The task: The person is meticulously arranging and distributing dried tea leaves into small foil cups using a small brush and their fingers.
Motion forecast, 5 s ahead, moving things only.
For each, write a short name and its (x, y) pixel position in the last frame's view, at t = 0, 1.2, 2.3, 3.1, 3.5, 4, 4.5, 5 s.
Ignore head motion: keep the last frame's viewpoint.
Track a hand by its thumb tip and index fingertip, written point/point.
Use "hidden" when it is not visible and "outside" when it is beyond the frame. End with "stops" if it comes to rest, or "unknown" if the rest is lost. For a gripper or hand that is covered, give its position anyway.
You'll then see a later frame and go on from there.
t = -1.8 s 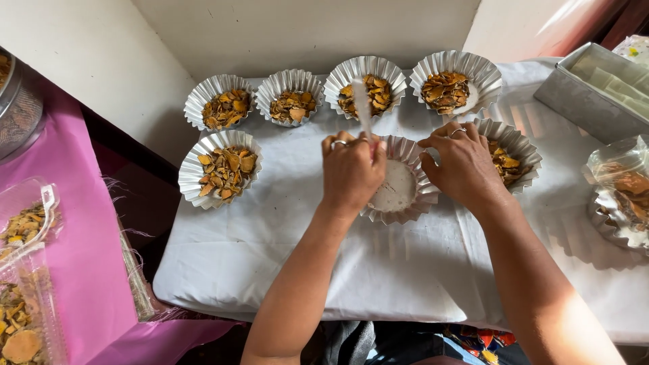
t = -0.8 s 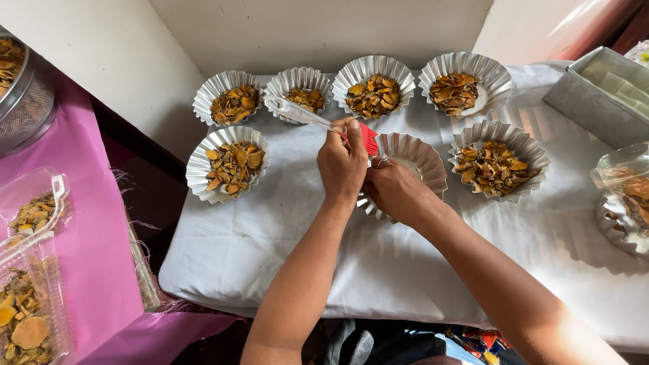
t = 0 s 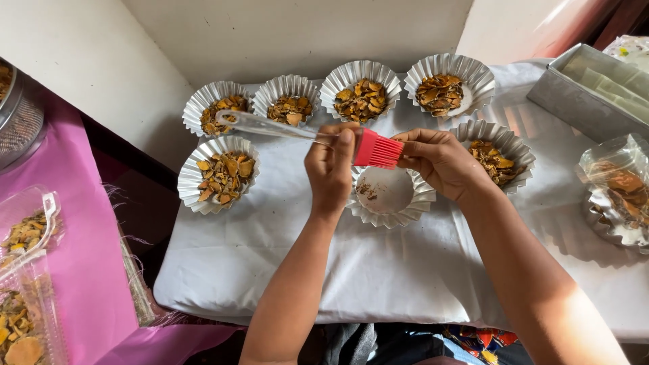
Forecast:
red silicone brush with clear handle: (310, 135) (300, 130) (303, 133) (295, 130) (274, 151) (228, 128) (227, 152) (227, 149)
left hand: (348, 131)/(359, 128) (339, 128)/(346, 124) (342, 128)/(349, 124) (333, 127)/(339, 123) (300, 117)/(289, 99) (221, 112)/(235, 102) (202, 149)/(227, 136) (236, 134)/(245, 123)
right hand: (400, 146)/(395, 141) (477, 136)/(462, 133) (390, 145)/(386, 142) (476, 148)/(466, 147) (420, 159)/(427, 162) (418, 173)/(416, 164) (384, 221)/(385, 205) (389, 228)/(393, 225)

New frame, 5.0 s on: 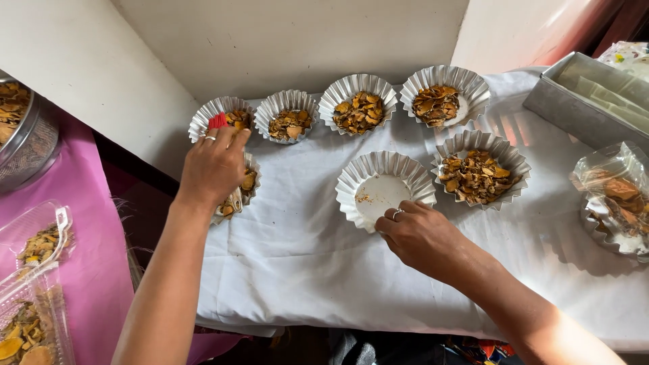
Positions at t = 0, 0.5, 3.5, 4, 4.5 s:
empty fluted foil cup: (385, 191) (518, 134) (522, 146) stops
fluted foil cup of dried slices: (481, 169) (481, 169) (388, 194) stops
left hand: (236, 147)/(245, 136) (357, 179)/(368, 166) (374, 228)/(376, 210) stops
right hand: (385, 236)/(389, 234) (520, 183)/(514, 178) unknown

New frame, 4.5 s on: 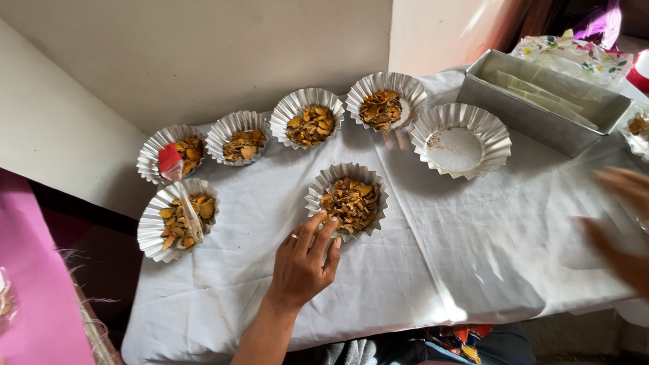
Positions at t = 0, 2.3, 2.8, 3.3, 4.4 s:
fluted foil cup of dried slices: (347, 201) (305, 189) stops
small clear plastic bag: hidden hidden (389, 94) (341, 157) (357, 160)
left hand: (338, 237)/(336, 221) (310, 220)/(306, 215) (308, 185)/(286, 159) (328, 157)/(316, 137) (325, 195)/(320, 183)

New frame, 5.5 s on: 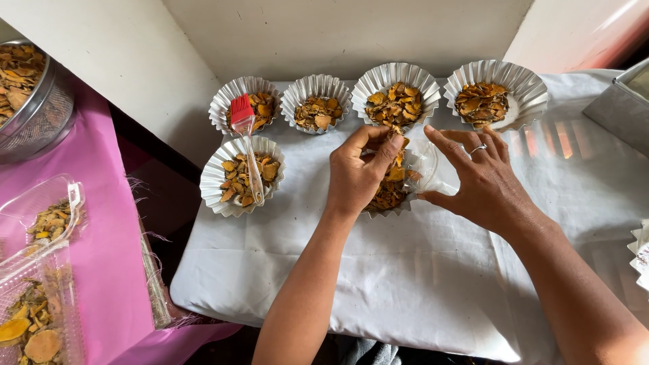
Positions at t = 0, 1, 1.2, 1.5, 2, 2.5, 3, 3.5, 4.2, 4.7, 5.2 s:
fluted foil cup of dried slices: (380, 180) (380, 180) (380, 180) (380, 180) (380, 180) (380, 180) (380, 180) (380, 180) (380, 180) (405, 167) (408, 167)
small clear plastic bag: (426, 167) (428, 172) (427, 172) (431, 168) (445, 157) (454, 150) (455, 149) (467, 143) stops
pinch of dried orange slices: (394, 145) (403, 158) (405, 166) (399, 164) hidden hidden hidden hidden hidden hidden hidden
left hand: (401, 142)/(396, 137) (404, 166)/(411, 162) (413, 162)/(407, 164) (405, 175)/(405, 155) (382, 160)/(385, 155) (377, 174)/(398, 145) (393, 161)/(392, 158) (410, 151)/(413, 147) (398, 126)/(394, 127) (362, 159)/(357, 152) (417, 191)/(395, 167)
right hand: (420, 197)/(427, 129) (417, 205)/(421, 135) (418, 205)/(421, 136) (419, 203)/(427, 130) (427, 192)/(444, 118) (435, 184)/(457, 112) (436, 183)/(458, 111) (449, 178)/(470, 106) (438, 181)/(464, 103) (449, 170)/(468, 108) (451, 172)/(467, 109)

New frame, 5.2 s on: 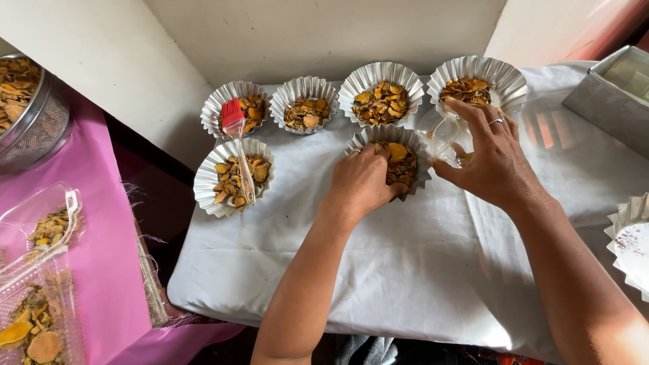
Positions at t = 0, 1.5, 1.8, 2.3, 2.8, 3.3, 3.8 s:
small clear plastic bag: (444, 139) (430, 151) (430, 151) (431, 149) (438, 146) (447, 136) (448, 142)
pinch of dried orange slices: (383, 159) (396, 147) (408, 146) (419, 149) (437, 155) (455, 148) (453, 151)
pinch of dried orange slices: hidden hidden hidden hidden hidden (402, 163) (390, 151)
left hand: (404, 186)/(383, 164) (408, 148)/(409, 126) (394, 151)/(412, 111) (399, 141)/(405, 125) (430, 166)/(421, 157) (410, 181)/(406, 153) (398, 156)/(400, 147)
right hand: (435, 166)/(447, 104) (416, 181)/(423, 114) (415, 180)/(424, 113) (416, 177)/(430, 109) (417, 176)/(435, 107) (431, 163)/(449, 99) (429, 169)/(444, 103)

